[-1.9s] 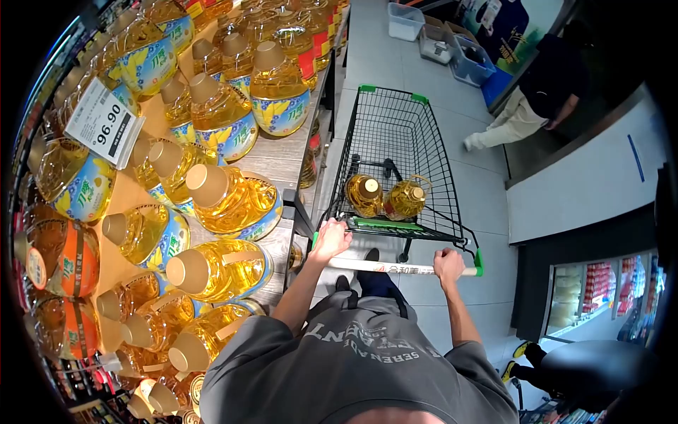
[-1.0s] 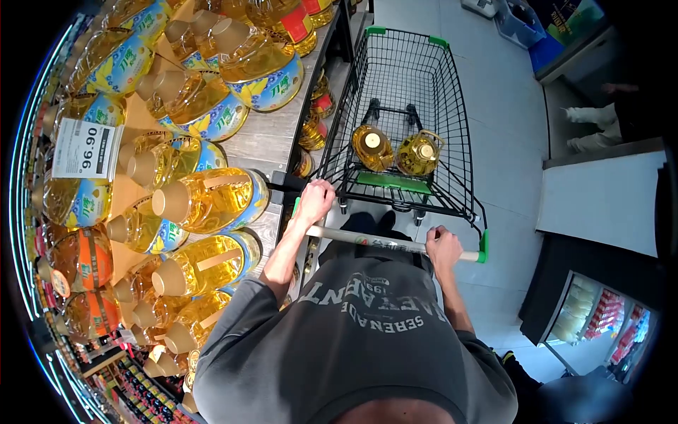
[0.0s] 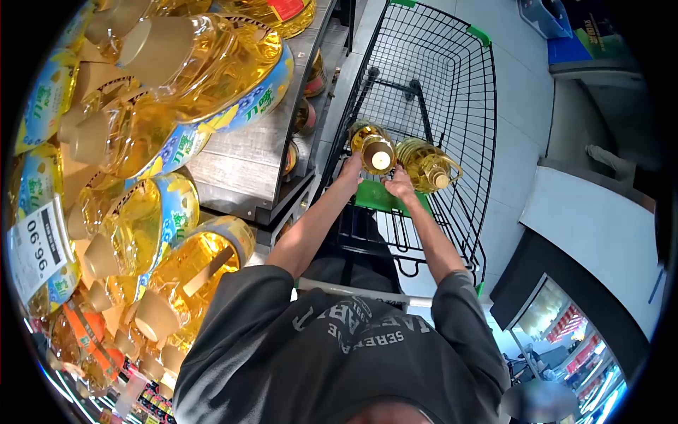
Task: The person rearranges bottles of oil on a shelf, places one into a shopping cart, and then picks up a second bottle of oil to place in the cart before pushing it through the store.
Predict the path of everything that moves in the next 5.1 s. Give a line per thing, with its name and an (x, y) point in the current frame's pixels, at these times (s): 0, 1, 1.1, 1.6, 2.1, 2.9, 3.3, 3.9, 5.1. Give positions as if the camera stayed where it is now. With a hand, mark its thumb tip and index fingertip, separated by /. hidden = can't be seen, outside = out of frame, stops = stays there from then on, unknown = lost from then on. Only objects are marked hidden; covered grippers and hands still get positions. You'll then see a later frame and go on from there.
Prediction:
oil bottle with blue and yellow label and wide gold cap: (373, 148) (376, 154) (376, 150) (380, 145) (385, 144) (385, 151) (402, 163) (463, 250) (446, 274)
left hand: (358, 147)/(360, 156) (348, 144)/(358, 148) (349, 142)/(359, 146) (348, 133)/(355, 141) (347, 128)/(356, 133) (358, 127)/(368, 131) (393, 130)/(401, 141) (404, 262)/(417, 258) (379, 289)/(395, 279)
right hand: (381, 179)/(396, 165) (379, 171)/(381, 167) (379, 168)/(380, 164) (384, 150)/(384, 147) (387, 147)/(388, 145) (392, 164)/(392, 164) (409, 202)/(412, 195) (550, 296)/(523, 296) (526, 302)/(499, 295)

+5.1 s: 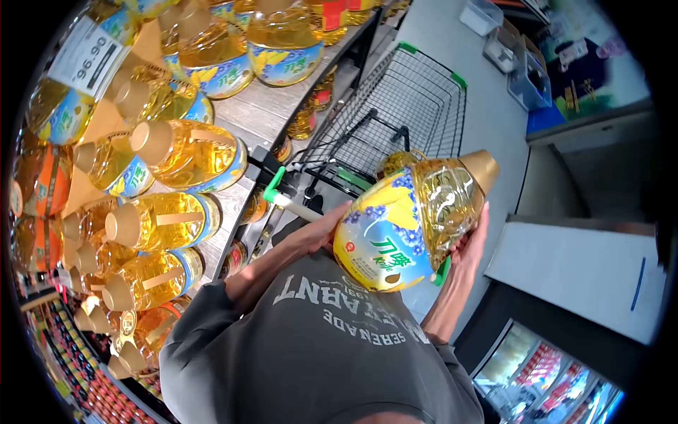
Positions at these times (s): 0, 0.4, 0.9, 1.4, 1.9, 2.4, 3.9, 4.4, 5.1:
black wire shopping cart with green trim: (394, 132) (394, 132) (394, 132) (394, 132) (394, 132) (394, 132) (404, 139) (422, 124) (448, 85)
oil bottle with blue and yellow label and wide gold cap: (411, 223) (385, 195) (311, 92) (257, 102) (246, 92) (216, 84) (230, 84) stops
left hand: (349, 202)/(363, 214) (323, 182)/(346, 196) (268, 135)/(289, 127) (250, 145)/(286, 131) (258, 140)/(264, 126) (253, 129)/(248, 123) (338, 187)/(340, 165) (364, 160)/(358, 141) (414, 101)/(406, 89)
right hand: (488, 202)/(461, 207) (470, 162)/(442, 174) (353, 53)/(335, 76) (279, 67)/(286, 83) (284, 50)/(280, 62) (238, 48)/(245, 68) (423, 240)/(437, 231) (441, 212)/(459, 201) (478, 149)/(490, 142)

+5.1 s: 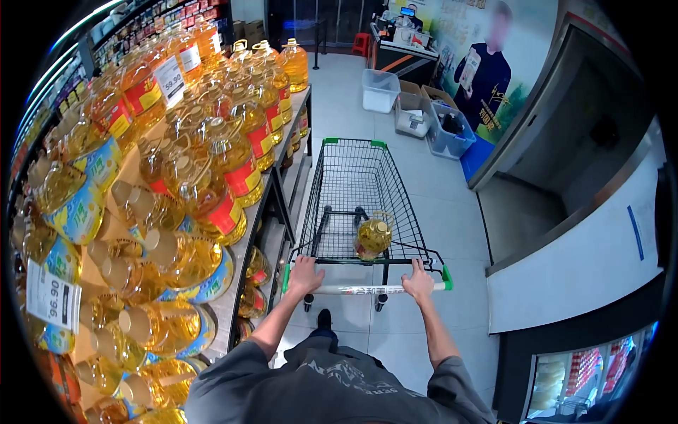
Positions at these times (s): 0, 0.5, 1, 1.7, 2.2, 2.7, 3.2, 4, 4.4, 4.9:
black wire shopping cart with green trim: (360, 212) (363, 170) (365, 137) (367, 108) (362, 92) (358, 80) (355, 71) (334, 65) (319, 64) (306, 62)
left hand: (323, 271)/(313, 260) (331, 218)/(324, 210) (337, 177)/(331, 171) (343, 139)/(337, 135) (343, 118)/(338, 115) (342, 102)/(338, 99) (345, 94)/(341, 91) (345, 85)/(337, 83) (340, 76)/(331, 74) (327, 69)/(319, 69)
right hand: (405, 277)/(416, 258) (406, 222)/(415, 210) (403, 181)/(410, 172) (399, 140)/(405, 134) (394, 119)/(398, 114) (388, 101)/(392, 98) (385, 90)/(387, 86) (369, 74)/(367, 70) (357, 67)/(353, 64) (342, 62)/(337, 60)

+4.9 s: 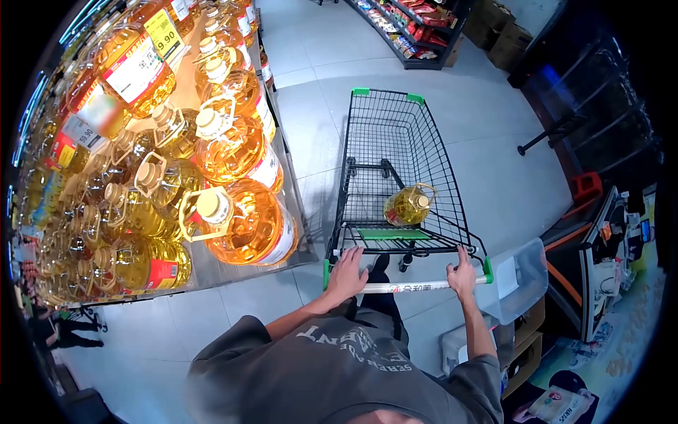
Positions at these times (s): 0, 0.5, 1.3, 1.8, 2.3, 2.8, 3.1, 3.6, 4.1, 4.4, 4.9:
black wire shopping cart with green trim: (397, 185) (399, 153) (386, 110) (357, 82) (347, 61) (340, 44) (340, 36) (340, 30) (325, 28) (317, 24) (309, 19)
left hand: (365, 271)/(360, 248) (375, 239)/(367, 218) (360, 177)/(350, 165) (339, 129)/(331, 124) (330, 98)/(323, 94) (327, 78)/(319, 77) (329, 67)/(323, 66) (330, 59)/(324, 59) (324, 53)/(316, 54) (317, 46)/(309, 47) (310, 36)/(303, 37)
right hand: (450, 267)/(460, 247) (456, 226)/(462, 206) (438, 167)/(443, 151) (415, 125)/(419, 113) (400, 94)/(403, 85) (388, 68)/(391, 61) (386, 57)/(388, 52) (383, 46)/(383, 42) (370, 39)/(371, 36) (360, 32)/(361, 30) (348, 22)/(348, 21)

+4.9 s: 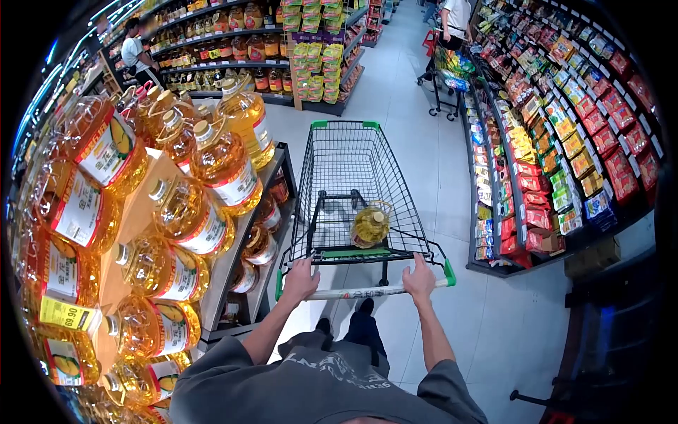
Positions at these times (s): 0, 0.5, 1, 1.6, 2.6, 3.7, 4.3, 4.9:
black wire shopping cart with green trim: (355, 204) (366, 167) (364, 142) (341, 116) (317, 90) (266, 88) (246, 91) (236, 94)
left hand: (319, 274)/(311, 259) (337, 237)/(328, 224) (349, 207)/(339, 199) (357, 168)/(343, 162) (334, 127)/(323, 125) (287, 111)/(278, 115) (262, 109)/(255, 112) (244, 108)/(239, 112)
right hand: (409, 268)/(417, 254) (417, 219)/(423, 205) (417, 181)/(418, 168) (406, 136)/(403, 127) (365, 97)/(360, 90) (316, 83)/(312, 79) (293, 82)/(289, 80) (271, 80)/(267, 79)

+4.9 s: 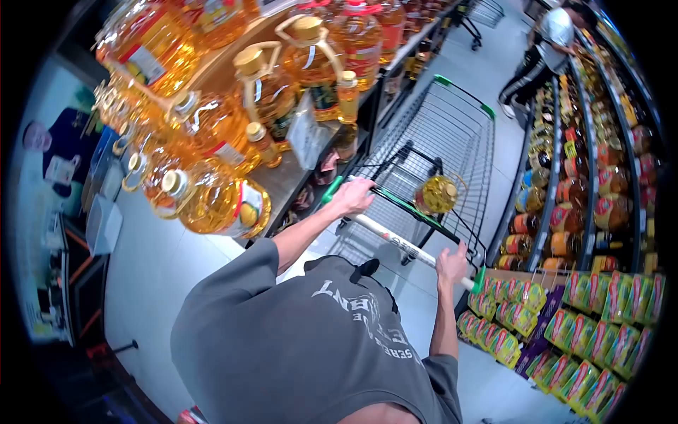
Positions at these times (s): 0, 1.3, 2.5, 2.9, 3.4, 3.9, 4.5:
black wire shopping cart with green trim: (424, 178) (454, 106) (470, 70) (479, 65) (489, 66) (491, 62) (481, 47)
left hand: (373, 196)/(372, 185) (403, 127)/(398, 121) (429, 78)/(427, 76) (438, 68)/(436, 68) (448, 68)/(446, 66) (453, 65)/(450, 64) (449, 50)/(447, 50)
right hand: (449, 250)/(463, 242) (475, 170)/(483, 164) (492, 116)/(497, 116) (496, 107)/(501, 107) (503, 103)/(509, 103) (505, 98)/(510, 99) (500, 81)/(504, 83)

